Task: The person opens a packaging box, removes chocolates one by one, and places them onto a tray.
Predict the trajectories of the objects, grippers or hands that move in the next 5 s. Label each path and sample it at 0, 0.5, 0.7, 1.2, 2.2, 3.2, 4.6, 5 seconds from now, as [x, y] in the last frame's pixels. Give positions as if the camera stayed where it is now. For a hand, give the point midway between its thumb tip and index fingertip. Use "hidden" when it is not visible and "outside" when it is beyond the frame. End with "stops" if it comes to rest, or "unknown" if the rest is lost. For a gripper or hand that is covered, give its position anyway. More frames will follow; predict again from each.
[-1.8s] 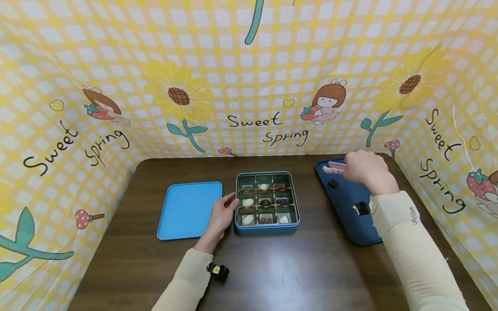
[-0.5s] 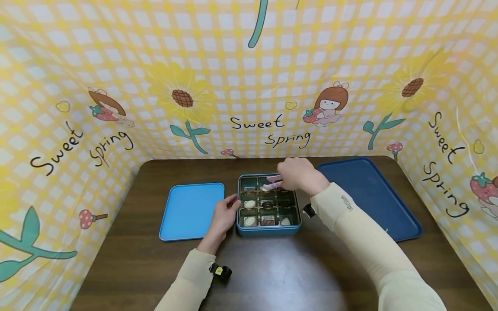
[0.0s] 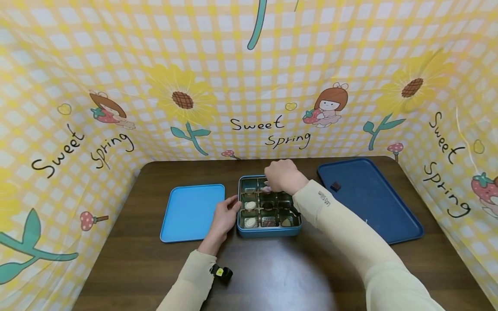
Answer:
pink tongs: [268, 186] [265, 187] [265, 187] [266, 185] [270, 182] [295, 172] [345, 171] [356, 175]
white oval chocolate: [265, 189] [265, 189] [264, 189] [265, 187] [267, 182] [288, 173] [335, 170] [346, 174]
right hand: [262, 182] [261, 186] [262, 186] [263, 184] [266, 180] [295, 173] [343, 174] [352, 176]

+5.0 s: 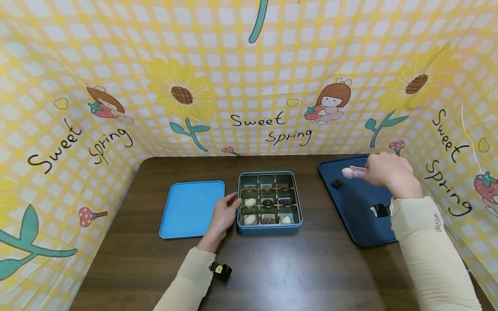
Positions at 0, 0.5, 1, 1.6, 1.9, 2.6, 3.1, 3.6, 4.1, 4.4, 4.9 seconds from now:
pink tongs: [358, 173] [363, 178] [361, 187] [358, 188] [357, 185] [333, 175] [304, 174] [290, 182] [285, 185] stops
white oval chocolate: [347, 172] [352, 178] [351, 186] stops
right hand: [354, 174] [356, 179] [355, 187] [355, 187] [355, 185] [330, 181] [300, 177] [289, 181] [280, 181] [280, 182] [282, 179]

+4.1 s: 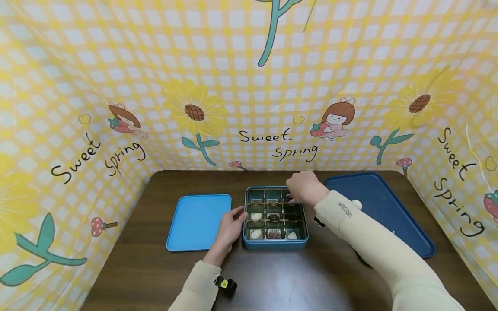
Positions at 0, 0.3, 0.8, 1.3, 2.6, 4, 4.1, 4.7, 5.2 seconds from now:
pink tongs: [291, 198] [290, 198] [291, 196] [293, 190] [346, 181] [358, 193] [358, 193] [354, 183] [327, 168]
brown rectangular chocolate: [288, 200] [287, 199] [288, 197] [287, 191] [337, 180] [350, 193] stops
right hand: [287, 194] [286, 195] [289, 192] [293, 188] [348, 185] [357, 193] [357, 193] [355, 188] [325, 176]

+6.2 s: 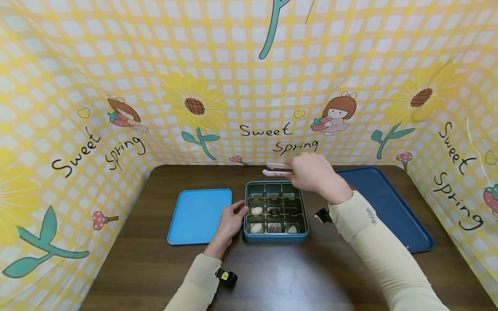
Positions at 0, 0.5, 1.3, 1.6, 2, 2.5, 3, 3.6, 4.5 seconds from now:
pink tongs: [279, 169] [269, 179] [260, 196] [260, 199] [259, 206] [255, 208] [256, 209] [259, 207] [272, 191]
white oval chocolate: [256, 211] [256, 211] [256, 211] [256, 211] [256, 211] [256, 211] [255, 211] [255, 208] [266, 193]
right hand: [278, 175] [268, 179] [262, 194] [261, 198] [258, 202] [251, 205] [250, 207] [253, 203] [274, 191]

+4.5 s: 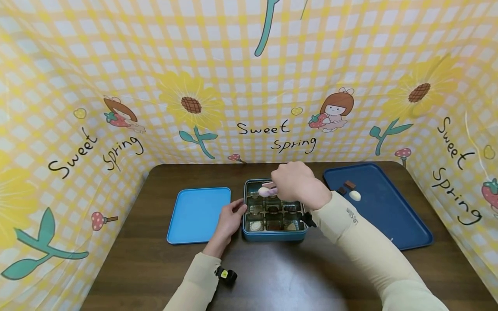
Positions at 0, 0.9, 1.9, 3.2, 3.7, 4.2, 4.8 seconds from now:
pink tongs: [270, 189] [290, 185] [327, 182] [356, 199] [355, 200] [340, 185] [298, 185]
white oval chocolate: [264, 191] [282, 187] [317, 184] [347, 200] stops
right hand: [272, 189] [292, 185] [328, 185] [350, 199] [349, 199] [342, 189] [301, 188]

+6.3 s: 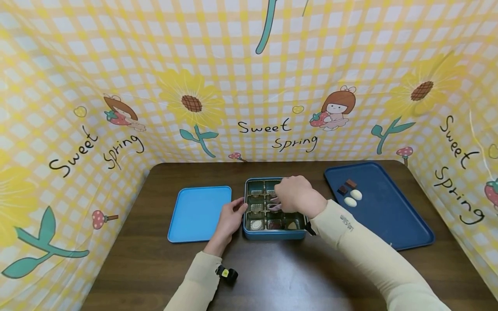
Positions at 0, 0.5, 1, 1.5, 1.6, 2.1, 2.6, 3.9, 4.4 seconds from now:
pink tongs: [275, 205] [273, 207] [273, 206] [273, 206] [273, 206] [274, 201] [276, 197] [294, 190] [312, 186]
dark round chocolate: [273, 209] [273, 209] [272, 207] [272, 207] [272, 207] [270, 200] [272, 196] [287, 190] [303, 185]
right hand: [274, 202] [271, 205] [270, 206] [270, 204] [271, 203] [273, 198] [277, 195] [296, 189] [316, 188]

